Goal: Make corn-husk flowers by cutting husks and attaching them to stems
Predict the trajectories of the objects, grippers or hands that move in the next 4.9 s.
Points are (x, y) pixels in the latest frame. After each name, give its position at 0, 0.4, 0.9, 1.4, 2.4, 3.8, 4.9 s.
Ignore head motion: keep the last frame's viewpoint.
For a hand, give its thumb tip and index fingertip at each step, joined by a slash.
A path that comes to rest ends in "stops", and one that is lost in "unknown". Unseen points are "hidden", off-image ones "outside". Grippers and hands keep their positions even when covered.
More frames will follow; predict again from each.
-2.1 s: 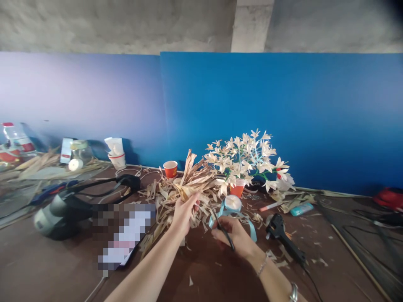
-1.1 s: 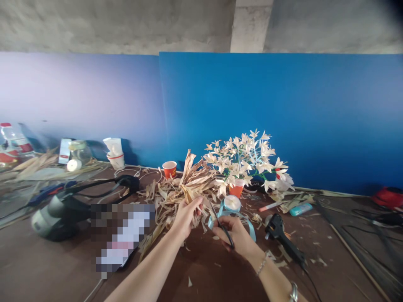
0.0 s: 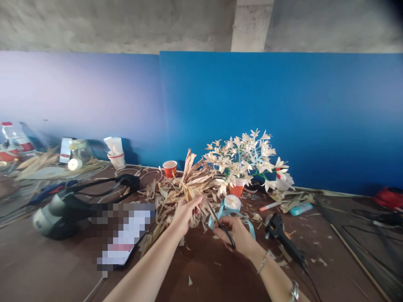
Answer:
right hand: (212, 231)/(217, 233) (213, 233)/(218, 236) (213, 234)/(219, 238) (214, 238)/(220, 239) (214, 238)/(216, 240) (214, 234)/(219, 238) (212, 231)/(216, 234)

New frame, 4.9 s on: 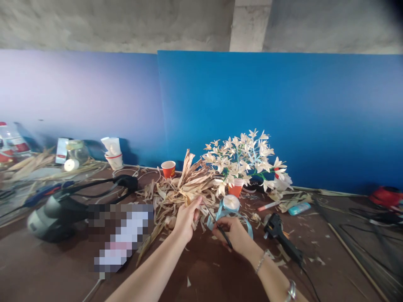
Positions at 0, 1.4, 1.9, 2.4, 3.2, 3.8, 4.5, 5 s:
black-handled scissors: (220, 231) (220, 227) (221, 229) (221, 230) (222, 231) (222, 232) (226, 229) (246, 216)
folded dried corn husk: (190, 196) (187, 194) (189, 195) (191, 197) (193, 197) (194, 197) (187, 194) (198, 204)
right hand: (211, 231)/(215, 234) (215, 233)/(217, 236) (215, 235)/(217, 238) (214, 236)/(217, 239) (216, 239)/(218, 241) (217, 241)/(219, 243) (216, 234)/(219, 233) (239, 210)/(239, 208)

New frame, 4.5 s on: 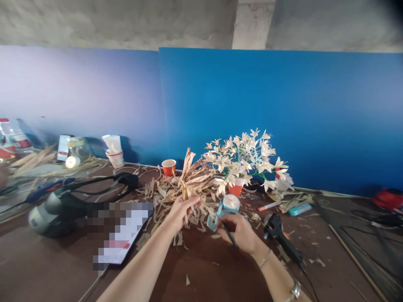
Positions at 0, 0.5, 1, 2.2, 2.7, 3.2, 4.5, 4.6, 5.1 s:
black-handled scissors: (225, 228) (246, 216) (237, 239) (232, 228) (225, 226) (228, 219) (236, 216) (232, 220) (226, 220)
folded dried corn husk: (188, 193) (198, 203) (199, 217) (202, 209) (202, 215) (213, 209) (198, 224) (201, 228) (207, 206)
left hand: (200, 199)/(200, 202) (205, 212)/(202, 214) (205, 230)/(202, 237) (208, 208)/(204, 212) (206, 201)/(213, 204) (216, 214)/(217, 215) (197, 212)/(196, 220) (199, 214)/(199, 224) (219, 218)/(218, 212)
right hand: (216, 234)/(219, 233) (239, 210)/(239, 208) (232, 240)/(229, 236) (229, 227)/(223, 219) (218, 227)/(217, 218) (225, 218)/(225, 209) (226, 216)/(225, 213) (221, 221)/(223, 217) (222, 219)/(221, 213)

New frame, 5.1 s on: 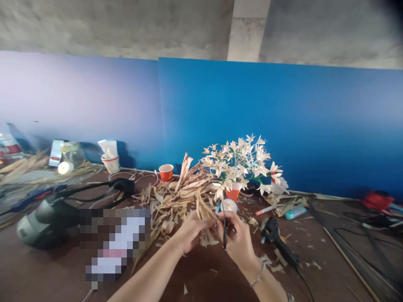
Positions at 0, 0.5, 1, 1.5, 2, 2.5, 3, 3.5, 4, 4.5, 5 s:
black-handled scissors: (224, 225) (223, 229) (214, 230) (215, 230) (215, 229) (217, 230) (216, 232) (216, 232) (217, 235) (217, 237) (217, 239)
folded dried corn husk: (205, 211) (190, 201) (184, 196) stops
left hand: (216, 222)/(215, 216) (201, 200)/(199, 201) (197, 198)/(195, 205) (199, 199)/(196, 206) (198, 200)/(197, 201) (198, 198)/(196, 201) (198, 198)/(196, 201) (197, 199)/(196, 200) (198, 201)/(194, 206) stops
right hand: (220, 224)/(218, 218) (215, 228)/(215, 223) (206, 235)/(207, 238) (206, 233)/(208, 236) (207, 234)/(209, 239) (208, 234)/(212, 238) (208, 238)/(212, 242) (209, 240)/(213, 245) (210, 242)/(213, 247) (209, 248)/(211, 249) (209, 246)/(211, 249)

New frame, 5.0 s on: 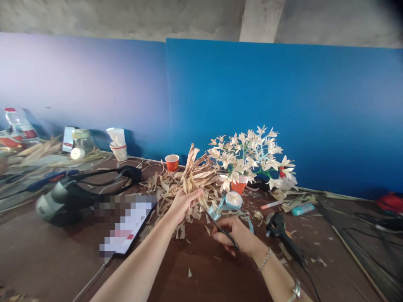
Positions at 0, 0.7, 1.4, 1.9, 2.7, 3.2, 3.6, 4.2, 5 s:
folded dried corn husk: (189, 185) (189, 185) (188, 184) (188, 186) (191, 188) (190, 187) (188, 184) (192, 186) (197, 190)
left hand: (202, 190)/(198, 197) (202, 189)/(198, 193) (203, 190)/(201, 190) (203, 190)/(202, 189) (205, 191)/(204, 191) (202, 189)/(201, 190) (201, 189)/(198, 192) (204, 193)/(202, 197) (208, 198)/(206, 201)

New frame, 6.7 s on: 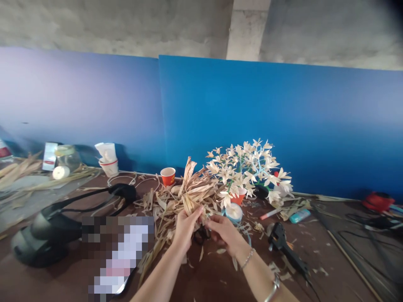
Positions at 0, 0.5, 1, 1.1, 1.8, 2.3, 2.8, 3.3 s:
small cut husk petal: (206, 220) (215, 228) (225, 231) (225, 228) (224, 229) (224, 229) (223, 234) (222, 238)
left hand: (203, 207)/(202, 212) (199, 207)/(196, 210) (215, 225)/(219, 220) (221, 232)/(224, 229) (222, 231)/(222, 238) (221, 231)/(222, 236) (220, 248)/(221, 250) (216, 249)/(219, 250)
right hand: (205, 221)/(206, 225) (217, 229)/(218, 234) (229, 232)/(228, 237) (230, 234)/(227, 238) (229, 234)/(230, 239) (228, 231)/(227, 237) (230, 234)/(227, 241) (233, 244)/(227, 243)

